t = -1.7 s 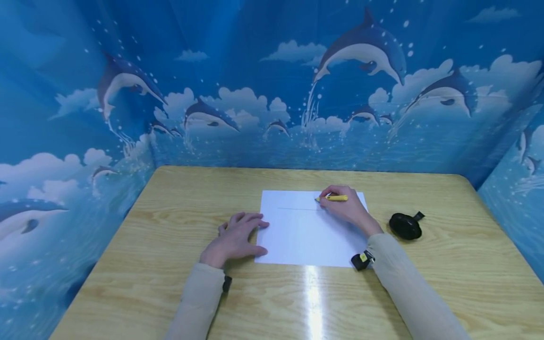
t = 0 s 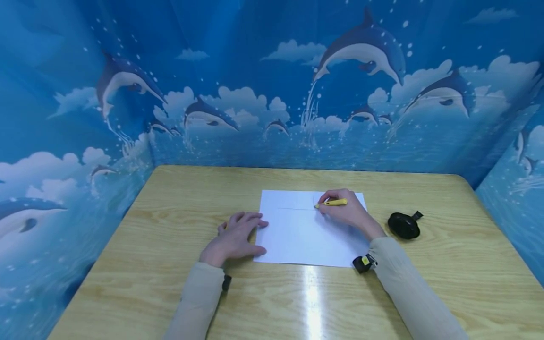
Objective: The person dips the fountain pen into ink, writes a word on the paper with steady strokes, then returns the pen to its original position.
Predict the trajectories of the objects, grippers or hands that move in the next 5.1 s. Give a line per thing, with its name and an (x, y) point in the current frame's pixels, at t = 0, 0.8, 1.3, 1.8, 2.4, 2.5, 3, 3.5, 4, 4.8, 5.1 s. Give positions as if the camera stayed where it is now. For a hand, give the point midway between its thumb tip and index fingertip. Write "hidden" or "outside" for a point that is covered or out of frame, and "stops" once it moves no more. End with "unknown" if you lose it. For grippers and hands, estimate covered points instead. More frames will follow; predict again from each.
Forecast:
yellow fountain pen: (332, 203) (332, 207) (331, 209) (331, 211) (330, 215) (330, 215) (328, 219) (326, 221) (323, 223) (320, 226) (317, 228)
right hand: (318, 206) (318, 211) (317, 213) (316, 216) (314, 220) (314, 221) (312, 225) (310, 230) (307, 232) (304, 238) (301, 239)

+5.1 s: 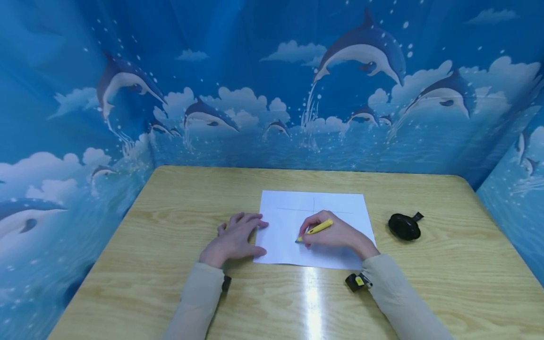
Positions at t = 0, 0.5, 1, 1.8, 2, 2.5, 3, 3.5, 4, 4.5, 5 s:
yellow fountain pen: (317, 229) (315, 231) (316, 230) (316, 230) (316, 231) (313, 233) (326, 220) (334, 210) stops
right hand: (301, 240) (298, 241) (299, 241) (300, 240) (299, 241) (296, 243) (307, 224) (318, 210) stops

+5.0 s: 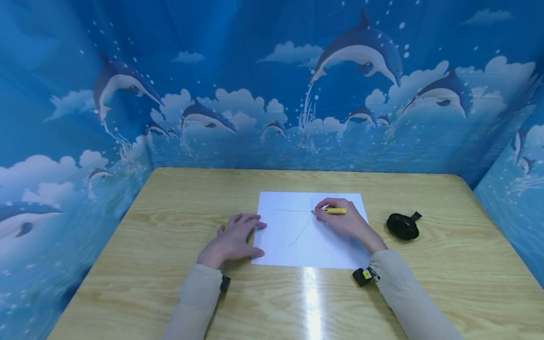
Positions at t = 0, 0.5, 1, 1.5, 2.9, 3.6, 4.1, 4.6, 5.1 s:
yellow fountain pen: (332, 211) (331, 210) (333, 212) (334, 213) (339, 220) (340, 222) (342, 225) (344, 227) (347, 229)
right hand: (315, 211) (315, 211) (317, 213) (318, 217) (322, 225) (322, 228) (325, 233) (328, 236) (330, 241)

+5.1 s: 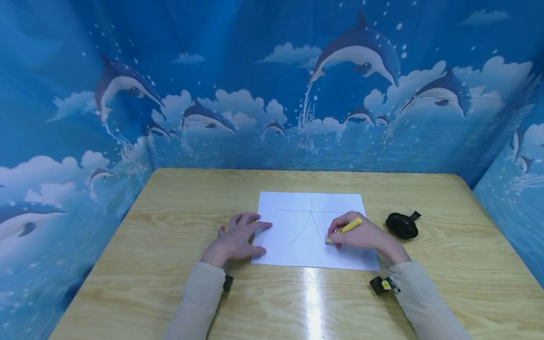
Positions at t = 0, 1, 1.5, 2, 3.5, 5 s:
yellow fountain pen: (346, 229) (348, 230) (349, 231) (364, 226) (376, 224) (397, 214)
right hand: (330, 240) (333, 244) (333, 244) (344, 231) (363, 223) (399, 217)

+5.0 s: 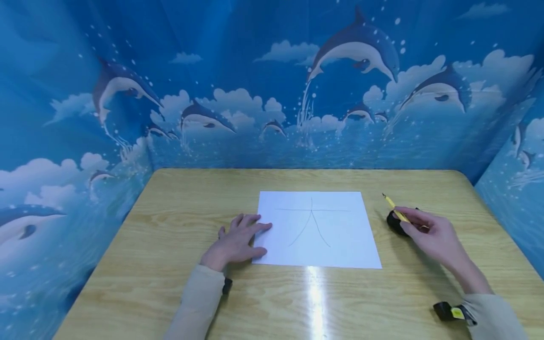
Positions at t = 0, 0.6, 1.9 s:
yellow fountain pen: (398, 212) (422, 212) (420, 220)
right hand: (399, 215) (424, 221) (423, 228)

